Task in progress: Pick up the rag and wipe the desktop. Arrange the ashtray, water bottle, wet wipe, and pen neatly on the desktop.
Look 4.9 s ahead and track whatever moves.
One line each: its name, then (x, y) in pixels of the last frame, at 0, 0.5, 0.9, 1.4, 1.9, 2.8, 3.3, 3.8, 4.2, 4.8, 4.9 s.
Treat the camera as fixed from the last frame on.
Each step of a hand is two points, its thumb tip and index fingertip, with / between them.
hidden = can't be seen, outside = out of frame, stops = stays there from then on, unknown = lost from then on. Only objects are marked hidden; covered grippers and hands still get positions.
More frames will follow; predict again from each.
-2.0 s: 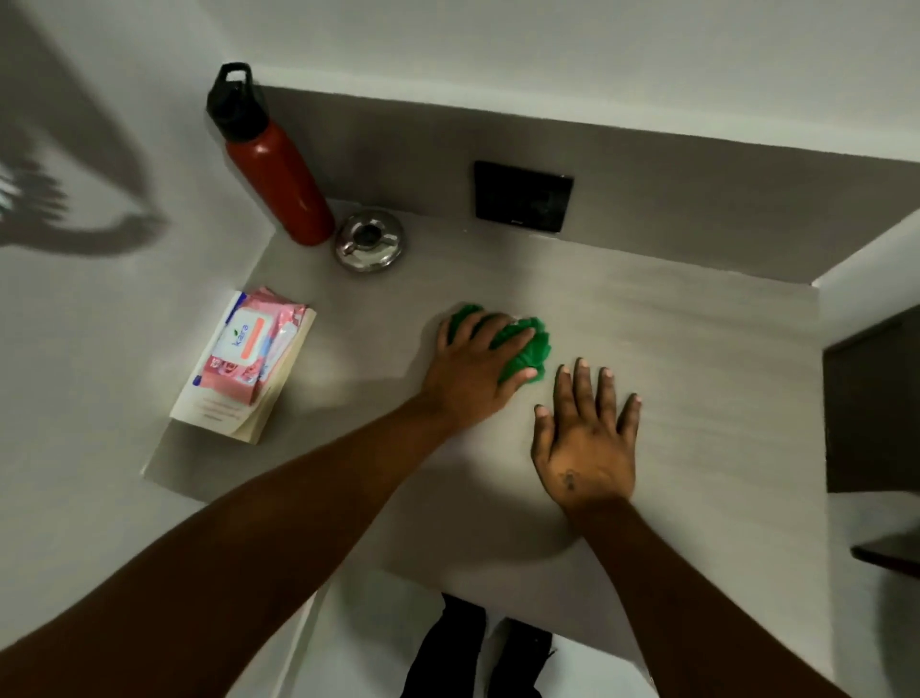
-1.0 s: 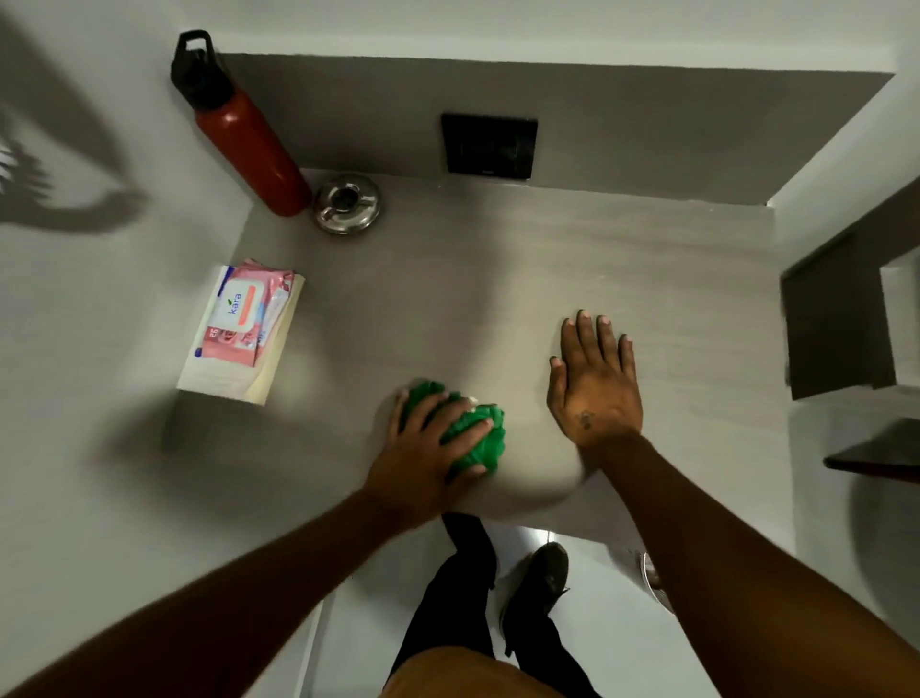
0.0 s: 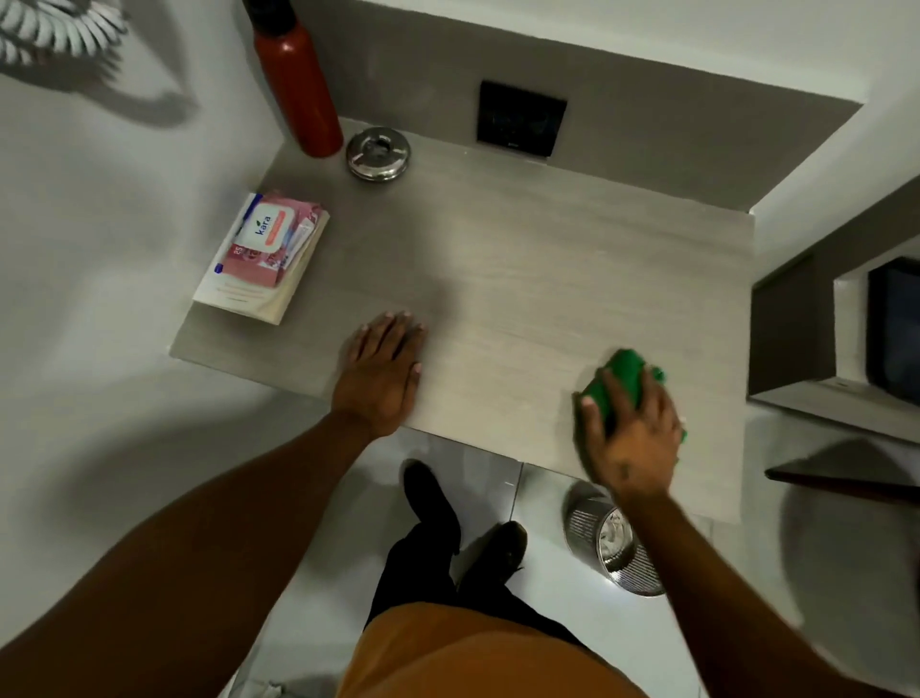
green rag: (624, 387) (627, 327) (566, 420) (615, 396) outside outside stops
round steel ashtray: (377, 154) (377, 154) (377, 154) (377, 154) (377, 154) (377, 154) (377, 154) (405, 167) (601, 218) (720, 265) (713, 265)
left hand: (415, 366)/(415, 331) (416, 365)/(418, 330) (483, 380)/(463, 360) (603, 387)/(609, 373) outside/(892, 347) (773, 277)/(764, 242) (382, 163)/(364, 142) (373, 161)/(369, 158) (574, 213)/(574, 207) (705, 255)/(700, 237) (700, 256)/(695, 238)
right hand: (592, 404)/(608, 378) (596, 334)/(610, 320) (583, 403)/(618, 392) (627, 412)/(644, 413) outside (816, 273)/(840, 250) (411, 153)/(429, 150) (427, 168)/(425, 161) (634, 216)/(632, 222) (752, 271)/(762, 273) (746, 272)/(754, 273)

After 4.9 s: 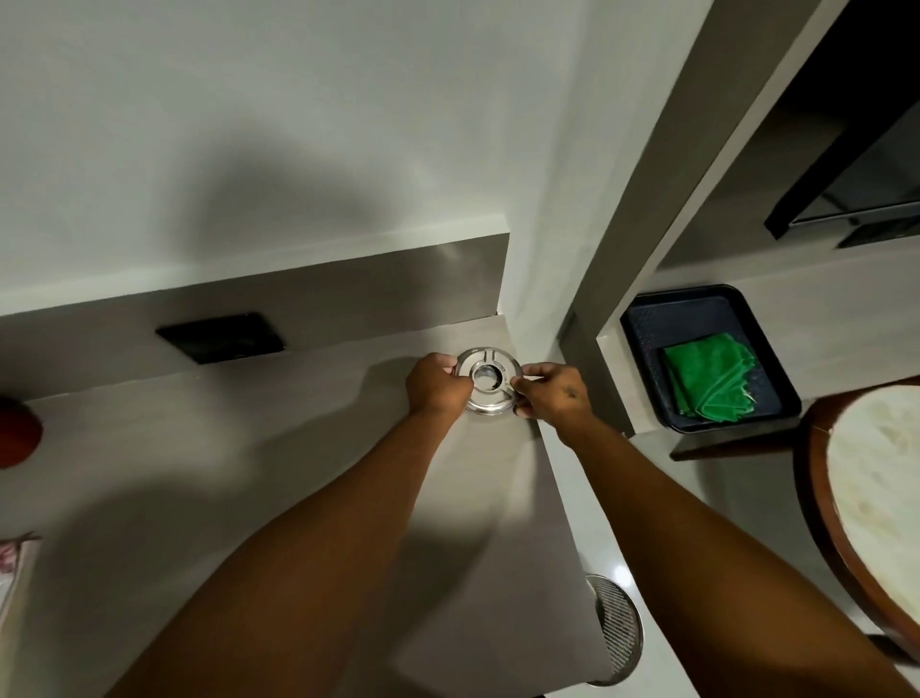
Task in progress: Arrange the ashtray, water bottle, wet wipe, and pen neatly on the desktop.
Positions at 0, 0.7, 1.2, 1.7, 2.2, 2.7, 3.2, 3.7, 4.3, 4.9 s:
red water bottle: (16, 432) (16, 432) outside (32, 394) (40, 391) stops
pink wet wipes pack: (7, 564) (7, 564) (7, 564) (7, 564) (7, 564) (17, 597) (204, 523) (503, 510) (518, 502) (529, 494)
left hand: (467, 384)/(456, 366) (208, 432)/(188, 422) outside (41, 451)/(9, 417) outside outside (145, 556)/(130, 546) (483, 537)/(467, 518) (479, 529)/(465, 516) outside
right hand: (511, 383)/(520, 378) (310, 381)/(318, 376) outside (60, 433)/(59, 388) (54, 506)/(91, 492) outside/(16, 584) (193, 530)/(203, 523) (522, 526)/(522, 525) (531, 502)/(541, 501) outside

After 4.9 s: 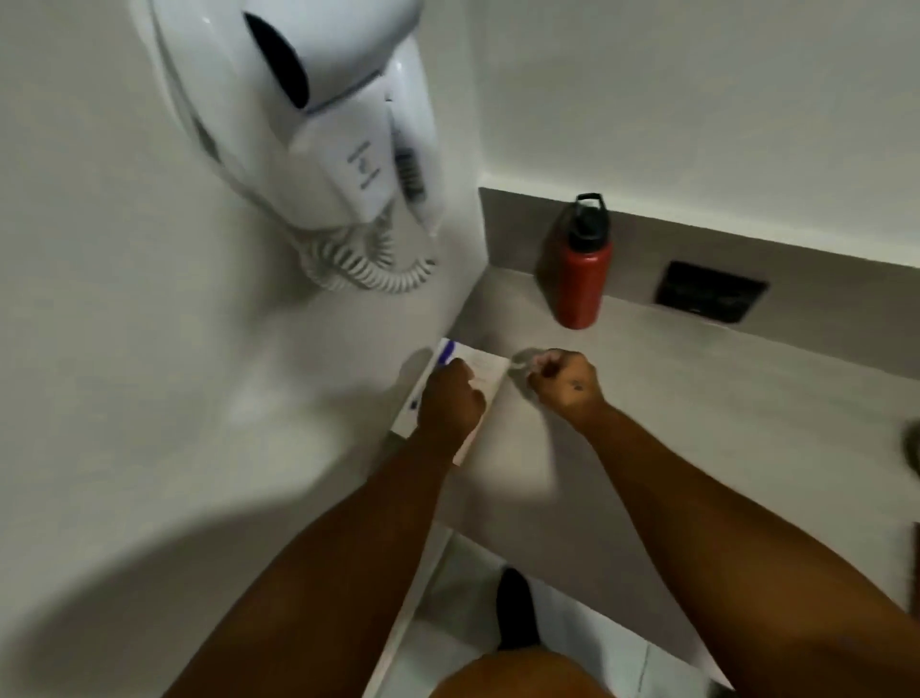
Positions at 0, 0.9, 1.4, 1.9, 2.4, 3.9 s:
blue-capped pen: (434, 371) (511, 378) (686, 418) (682, 414) (660, 410) (660, 410)
white paperback book: (451, 400) (451, 400) (451, 400) (451, 400) (451, 400) (660, 515)
left hand: (478, 394)/(468, 380) (489, 394)/(487, 392) (640, 394)/(655, 394) (636, 401)/(650, 401) (591, 384)/(593, 365) (618, 526)/(607, 469)
right hand: (531, 381)/(530, 376) (530, 382)/(528, 374) (746, 447)/(734, 440) (730, 431)/(726, 425) (670, 391)/(675, 376) (681, 527)/(700, 520)

